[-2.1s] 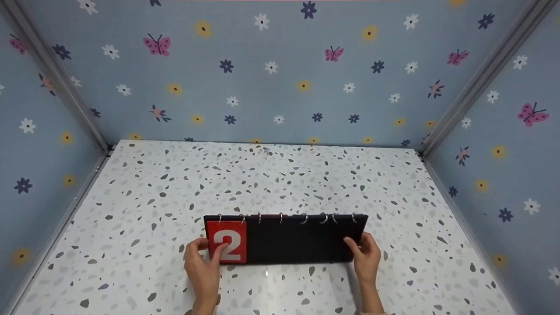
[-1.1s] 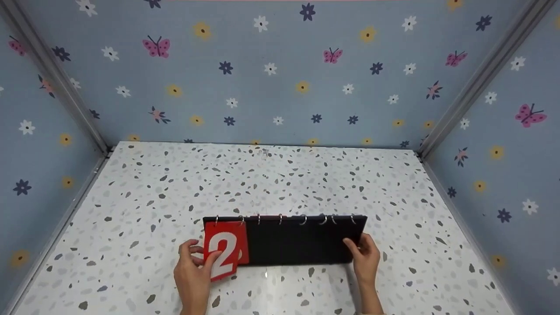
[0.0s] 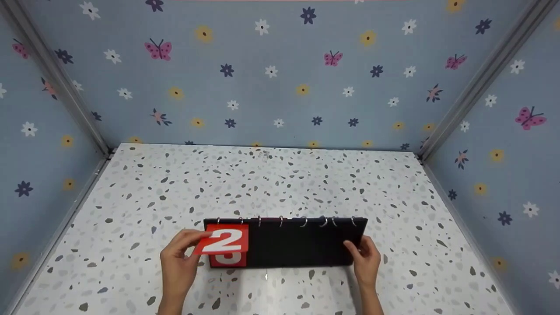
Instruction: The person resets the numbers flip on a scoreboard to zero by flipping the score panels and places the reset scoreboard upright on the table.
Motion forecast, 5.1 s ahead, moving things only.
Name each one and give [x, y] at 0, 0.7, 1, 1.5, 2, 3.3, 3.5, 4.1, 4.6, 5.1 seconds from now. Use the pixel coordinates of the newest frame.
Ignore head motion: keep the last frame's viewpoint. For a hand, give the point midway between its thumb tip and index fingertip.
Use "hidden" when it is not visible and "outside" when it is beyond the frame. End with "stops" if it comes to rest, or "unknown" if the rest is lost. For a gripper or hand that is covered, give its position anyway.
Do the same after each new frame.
red score card with white 2 on front: [224, 239] [230, 196] [229, 189] [231, 191] hidden hidden hidden hidden hidden hidden
red score card with white 3 on front: [228, 257] [228, 257] [228, 257] [228, 257] [228, 257] [228, 257] [227, 245] [223, 252] [221, 263] [217, 254]
left hand: [203, 232] [210, 192] [211, 185] [211, 188] [203, 195] [210, 242] [209, 242] [204, 242] [205, 249] [199, 241]

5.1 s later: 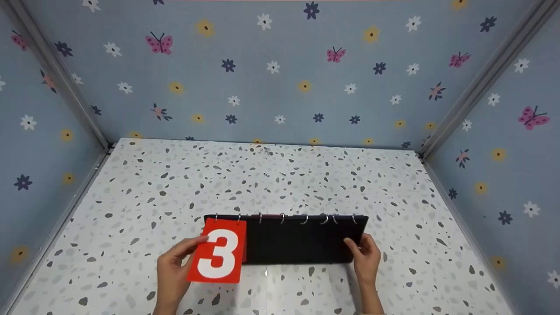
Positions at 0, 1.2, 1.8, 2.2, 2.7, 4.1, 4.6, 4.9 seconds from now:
red score card with white 3 on front: [219, 250] [228, 185] hidden hidden hidden hidden hidden hidden
red score card with white 4 on front: hidden [227, 242] [227, 242] [227, 242] [227, 242] [226, 241] [223, 247] [223, 254]
left hand: [200, 237] [209, 181] [204, 189] [197, 202] [203, 225] [209, 235] [203, 236] [206, 242]

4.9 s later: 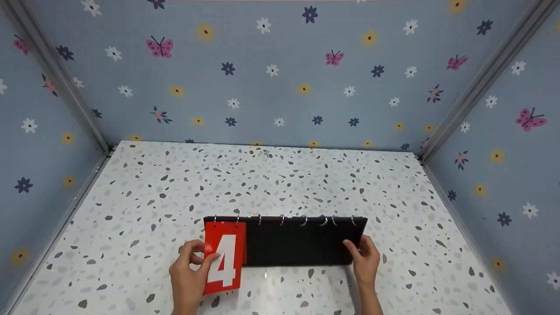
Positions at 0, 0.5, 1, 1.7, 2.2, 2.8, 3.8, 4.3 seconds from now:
red score card with white 4 on front: [222, 256] [222, 258] [217, 219] [226, 188] [227, 188] hidden hidden hidden
left hand: [205, 244] [200, 241] [197, 218] [207, 188] [208, 188] [202, 197] [208, 239] [211, 239]

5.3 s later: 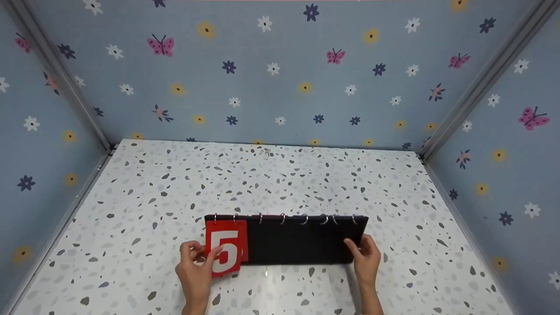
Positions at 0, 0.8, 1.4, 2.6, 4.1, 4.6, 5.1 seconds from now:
red score card with white 5 on front: [224, 248] [225, 254] [219, 218] [227, 185] hidden hidden hidden
left hand: [206, 241] [201, 244] [201, 216] [208, 183] [207, 232] [210, 235] [211, 236]

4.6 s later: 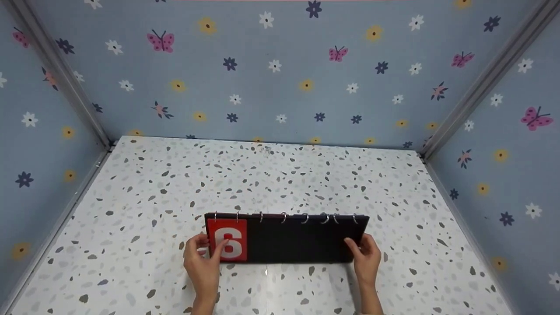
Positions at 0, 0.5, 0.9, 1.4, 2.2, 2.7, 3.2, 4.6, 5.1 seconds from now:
red score card with white 6 on front: [227, 241] [227, 240] [226, 243] [227, 253] [219, 232] [222, 192] [227, 181] hidden hidden
left hand: [210, 234] [211, 235] [209, 234] [211, 243] [199, 221] [201, 192] [208, 180] [209, 230] [212, 234]

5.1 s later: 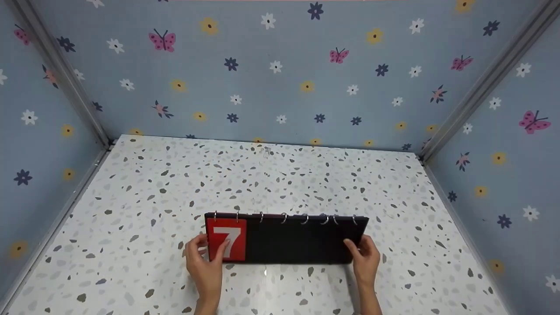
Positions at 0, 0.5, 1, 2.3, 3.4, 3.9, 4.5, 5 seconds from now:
red score card with white 7 on front: [227, 240] [228, 239] [225, 245] [217, 224] [229, 180] [228, 191] hidden hidden
left hand: [211, 234] [210, 234] [205, 237] [201, 217] [212, 177] [209, 184] [198, 200] [205, 227]

